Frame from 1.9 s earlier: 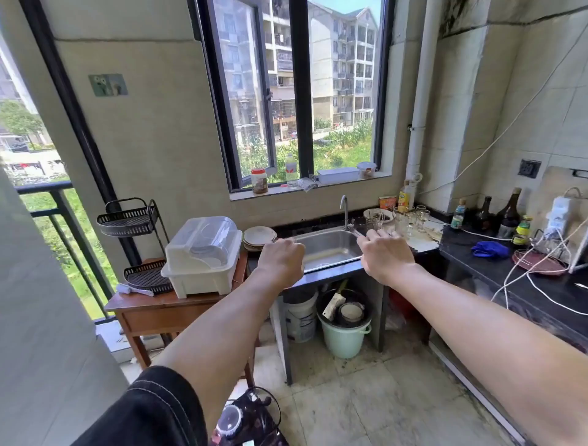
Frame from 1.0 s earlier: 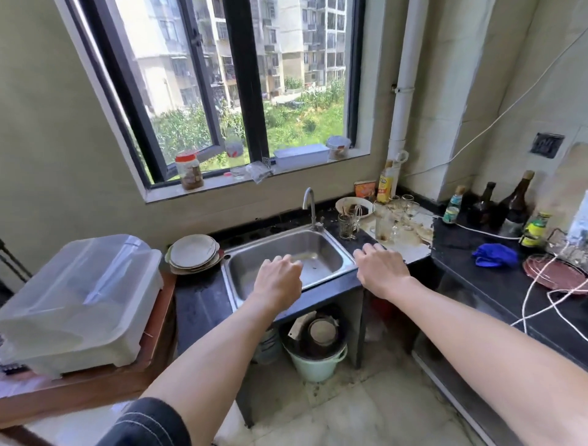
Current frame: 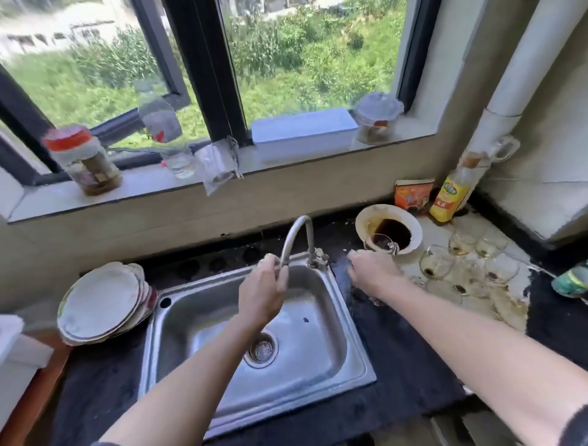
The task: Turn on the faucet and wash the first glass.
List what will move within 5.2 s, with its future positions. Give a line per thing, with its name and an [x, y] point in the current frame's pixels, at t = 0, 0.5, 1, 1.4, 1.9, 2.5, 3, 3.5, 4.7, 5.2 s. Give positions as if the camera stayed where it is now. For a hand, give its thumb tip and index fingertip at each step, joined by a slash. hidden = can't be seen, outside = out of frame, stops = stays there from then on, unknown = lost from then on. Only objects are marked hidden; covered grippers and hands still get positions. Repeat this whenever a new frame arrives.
patterned glass mug: [367, 285] [367, 285] [367, 285] [367, 285] [367, 285] [341, 284] [288, 290] [289, 290] stops
left hand: [286, 265]/[282, 268] [286, 254]/[290, 260] [286, 253]/[287, 260] [286, 252]/[288, 256] [283, 305]/[285, 308] [287, 316]/[289, 319] [264, 301]/[261, 297] [278, 299]/[279, 299] [281, 285]/[279, 281] [273, 274]/[278, 284]
right hand: [350, 261]/[353, 262] [321, 253]/[326, 254] [326, 255]/[323, 257] [322, 257]/[325, 260] [375, 256]/[381, 258] [355, 283]/[363, 296] [301, 279]/[300, 289] [300, 277]/[298, 289] [290, 272]/[298, 277] [287, 265]/[301, 267]

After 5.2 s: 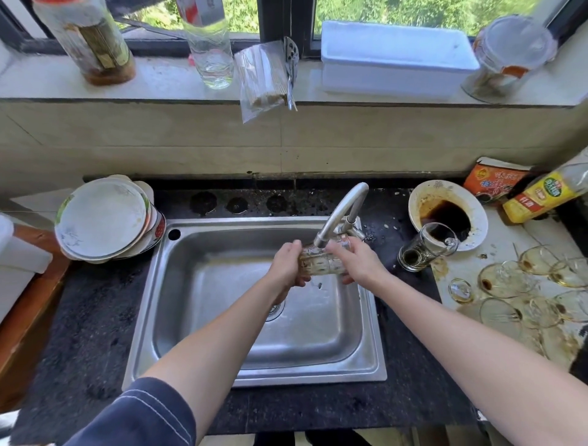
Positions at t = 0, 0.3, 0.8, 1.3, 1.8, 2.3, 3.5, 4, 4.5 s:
left hand: [302, 242]/[305, 254] [301, 243]/[303, 248] [306, 249]/[316, 259] [309, 250]/[311, 251] [304, 254]/[311, 262] [307, 256]/[306, 263] [296, 266]/[301, 262] [296, 242]/[309, 266] [296, 268]/[299, 268]
right hand: [324, 240]/[336, 240] [324, 244]/[334, 236] [320, 247]/[324, 235] [330, 237]/[332, 241] [329, 239]/[335, 236] [323, 254]/[331, 234] [331, 244]/[337, 227] [316, 265]/[324, 227] [305, 246]/[330, 238]

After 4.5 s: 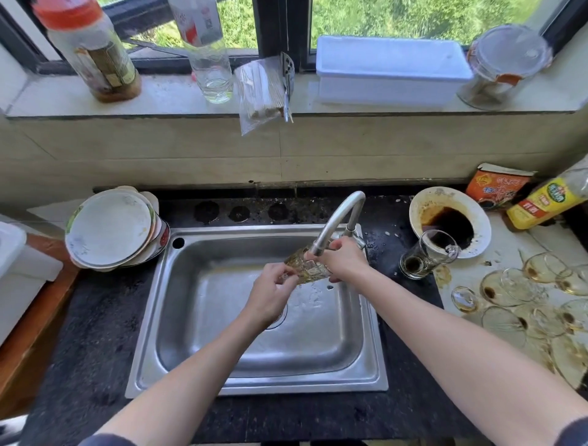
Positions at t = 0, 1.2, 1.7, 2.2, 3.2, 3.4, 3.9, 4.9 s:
left hand: [295, 275]/[297, 276] [292, 267]/[296, 268] [287, 264]/[283, 271] [296, 273]/[294, 279] [297, 277]/[297, 286] [298, 278]/[298, 286] [296, 278]/[297, 287] [296, 279]/[292, 287]
right hand: [303, 254]/[329, 246] [313, 282]/[314, 247] [306, 285]/[310, 249] [311, 284]/[311, 248] [335, 250]/[343, 247] [333, 254]/[342, 262] [332, 254]/[344, 264] [328, 261]/[331, 269]

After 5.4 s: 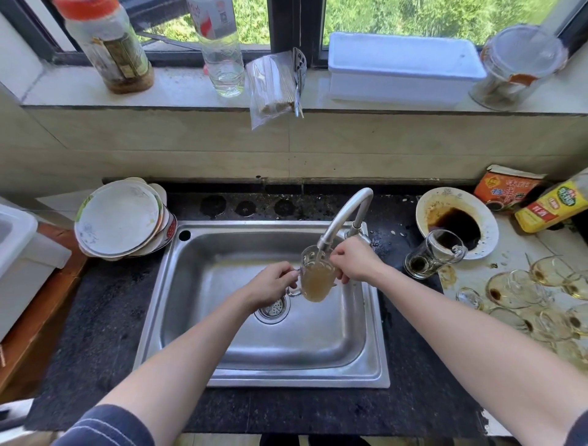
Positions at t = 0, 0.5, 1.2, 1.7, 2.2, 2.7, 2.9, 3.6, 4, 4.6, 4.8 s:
patterned glass mug: [317, 274] [315, 274] [315, 295] [320, 292] [319, 264] [310, 263] [314, 259] [311, 261] [300, 257] [298, 274] [298, 275]
left hand: [296, 271]/[295, 282] [297, 276]/[294, 285] [298, 269]/[295, 285] [301, 271]/[300, 285] [304, 278]/[300, 283] [294, 276]/[289, 280] [297, 271]/[293, 277] [296, 261]/[292, 267] [276, 240]/[285, 247] [282, 254]/[291, 265] [284, 254]/[291, 264]
right hand: [336, 259]/[336, 272] [336, 264]/[336, 277] [333, 272]/[332, 281] [327, 255]/[330, 275] [338, 260]/[329, 263] [327, 262]/[322, 267] [333, 257]/[328, 261] [320, 283]/[311, 273] [302, 272]/[300, 273] [320, 292]/[308, 287] [318, 297]/[295, 287]

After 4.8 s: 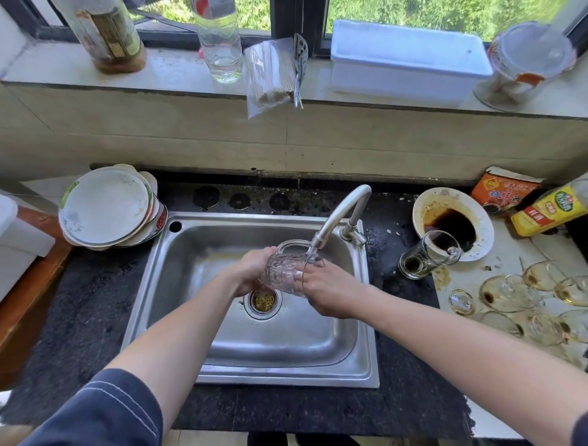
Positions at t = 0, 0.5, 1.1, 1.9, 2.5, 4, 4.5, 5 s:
patterned glass mug: [291, 272] [291, 262] [295, 263] [295, 274] [288, 272] [312, 260] [269, 283] [219, 285]
left hand: [278, 250]/[284, 260] [282, 247]/[295, 257] [284, 247]/[297, 261] [285, 258]/[293, 265] [274, 267]/[279, 265] [292, 268]/[288, 268] [284, 251]/[266, 263] [229, 257]/[230, 260]
right hand: [310, 295]/[288, 284] [290, 283]/[287, 281] [296, 266]/[294, 272] [300, 298]/[284, 284] [292, 284]/[297, 282] [315, 279]/[315, 245] [312, 276]/[320, 262] [309, 265]/[305, 274]

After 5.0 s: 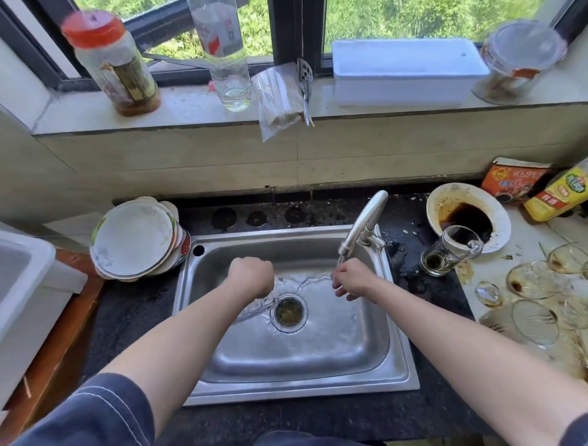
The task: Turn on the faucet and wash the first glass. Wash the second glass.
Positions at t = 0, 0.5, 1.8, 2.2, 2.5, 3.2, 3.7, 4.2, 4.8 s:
patterned glass mug: [252, 303] [236, 206] stops
tall smooth glass mug: [449, 251] [449, 251] [449, 251] [454, 250] [432, 253] [347, 268] [352, 272] [344, 273] [334, 282]
left hand: [257, 275]/[258, 278] [222, 205]/[224, 217] [316, 256]/[317, 259] [352, 267]/[352, 267] [341, 269]/[346, 274] [325, 278]/[321, 271] [329, 269]/[341, 277] [327, 266]/[342, 283] [312, 279]/[325, 278]
right hand: [335, 274]/[332, 283] [334, 279]/[331, 285] [389, 309]/[382, 297] [454, 259]/[454, 257] [438, 257]/[438, 263] [362, 254]/[362, 268] [366, 272]/[371, 282] [360, 282]/[363, 285] [343, 287]/[346, 259]

